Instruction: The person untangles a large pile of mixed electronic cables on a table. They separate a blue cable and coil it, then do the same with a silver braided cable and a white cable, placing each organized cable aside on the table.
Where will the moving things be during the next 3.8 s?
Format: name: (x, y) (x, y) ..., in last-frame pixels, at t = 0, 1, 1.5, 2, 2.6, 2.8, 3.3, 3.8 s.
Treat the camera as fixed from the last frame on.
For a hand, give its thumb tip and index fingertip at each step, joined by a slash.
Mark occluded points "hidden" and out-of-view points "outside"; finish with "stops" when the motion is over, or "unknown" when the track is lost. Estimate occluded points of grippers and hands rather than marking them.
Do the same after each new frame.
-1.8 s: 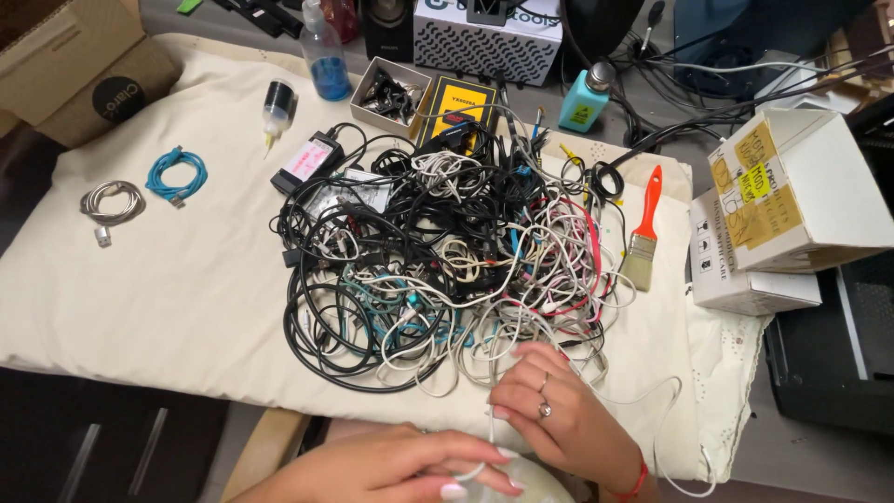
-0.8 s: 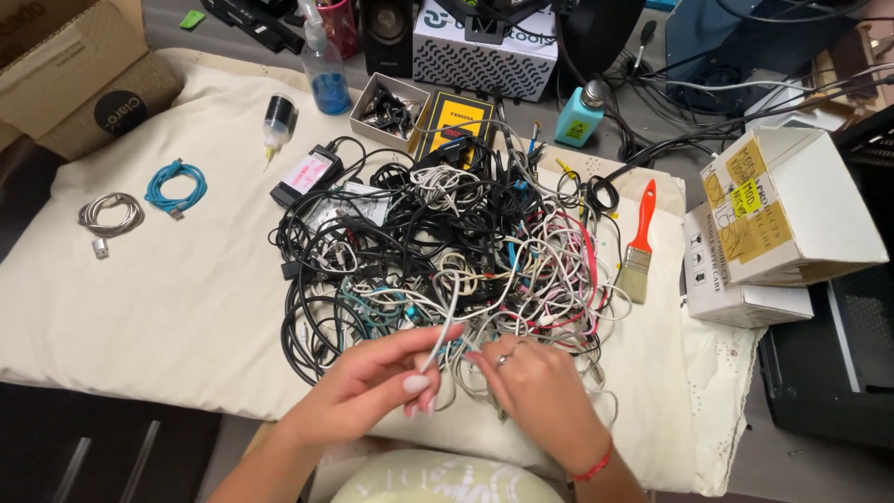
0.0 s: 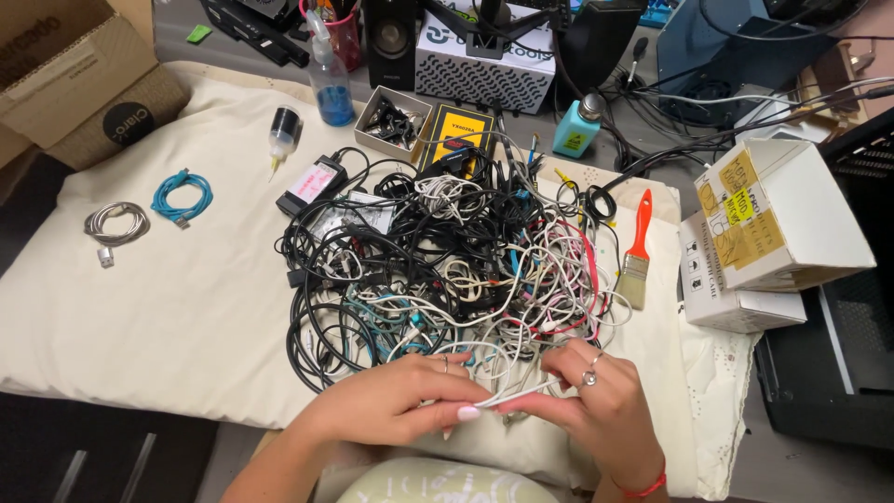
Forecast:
white USB cable: (496, 397) (469, 341) (476, 376) (447, 326) (436, 292) (440, 303) (426, 316) (437, 318)
left hand: (473, 411)/(497, 414) (446, 375)/(486, 329) (462, 407)/(500, 391) (427, 307)/(452, 331) (412, 300)/(442, 317) (413, 310)/(450, 330) (408, 280)/(437, 297) (438, 305)/(466, 310)
right hand: (504, 412)/(550, 379) (464, 397)/(474, 399) (508, 382)/(544, 361) (518, 358)/(560, 363) (446, 386)/(453, 325) (453, 324)/(456, 260) (466, 382)/(458, 343) (417, 389)/(416, 379)

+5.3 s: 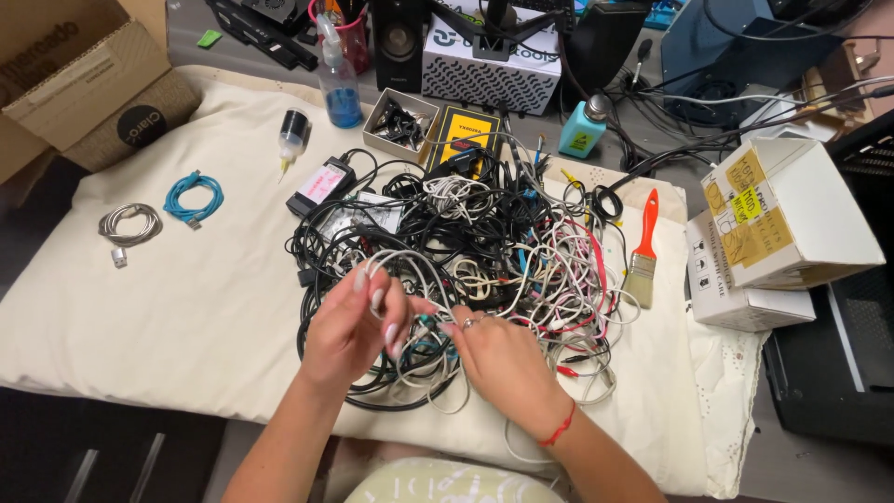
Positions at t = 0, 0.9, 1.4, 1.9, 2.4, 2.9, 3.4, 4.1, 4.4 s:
white USB cable: (412, 291) (466, 332) (475, 355) (428, 311) (438, 304) (469, 327) (429, 319) (434, 324) (460, 350)
left hand: (367, 280)/(376, 304) (474, 350)/(455, 358) (458, 369)/(459, 401) (390, 294)/(397, 324) (441, 309)/(465, 320) (466, 338)/(457, 359) (400, 304)/(408, 331) (445, 348)/(422, 355) (447, 370)/(438, 386)
right hand: (448, 329)/(459, 328) (496, 359)/(516, 354) (492, 350)/(510, 301) (458, 321)/(466, 302) (437, 356)/(454, 360) (483, 351)/(509, 336) (462, 302)/(441, 321) (446, 384)/(461, 379) (466, 378)/(505, 361)

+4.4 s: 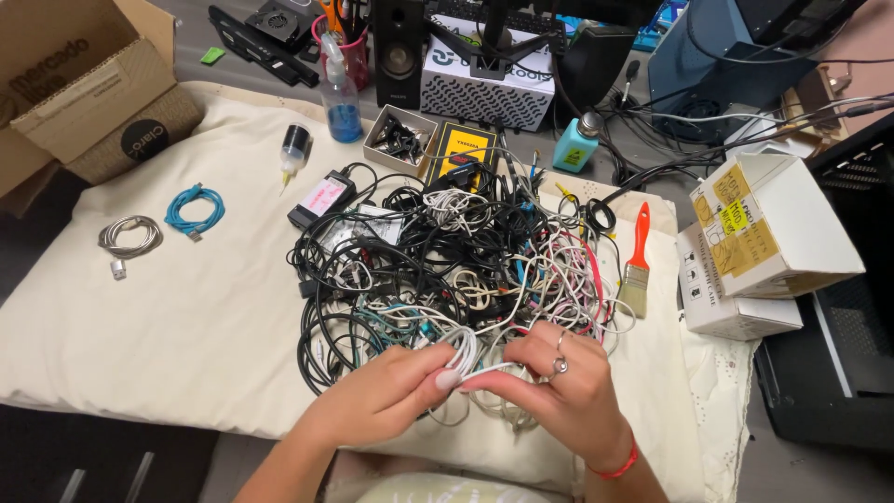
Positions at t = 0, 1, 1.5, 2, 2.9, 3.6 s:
white USB cable: (462, 356) (431, 335) (443, 324) (443, 322) (448, 360) (447, 360)
left hand: (451, 376)/(441, 392) (387, 324)/(397, 352) (411, 307)/(427, 322) (426, 308)/(414, 306) (424, 369)/(424, 357) (427, 359)/(411, 347)
right hand: (469, 384)/(506, 366) (463, 335)/(450, 319) (483, 322)/(455, 352) (460, 330)/(456, 343) (466, 350)/(466, 368) (470, 349)/(476, 365)

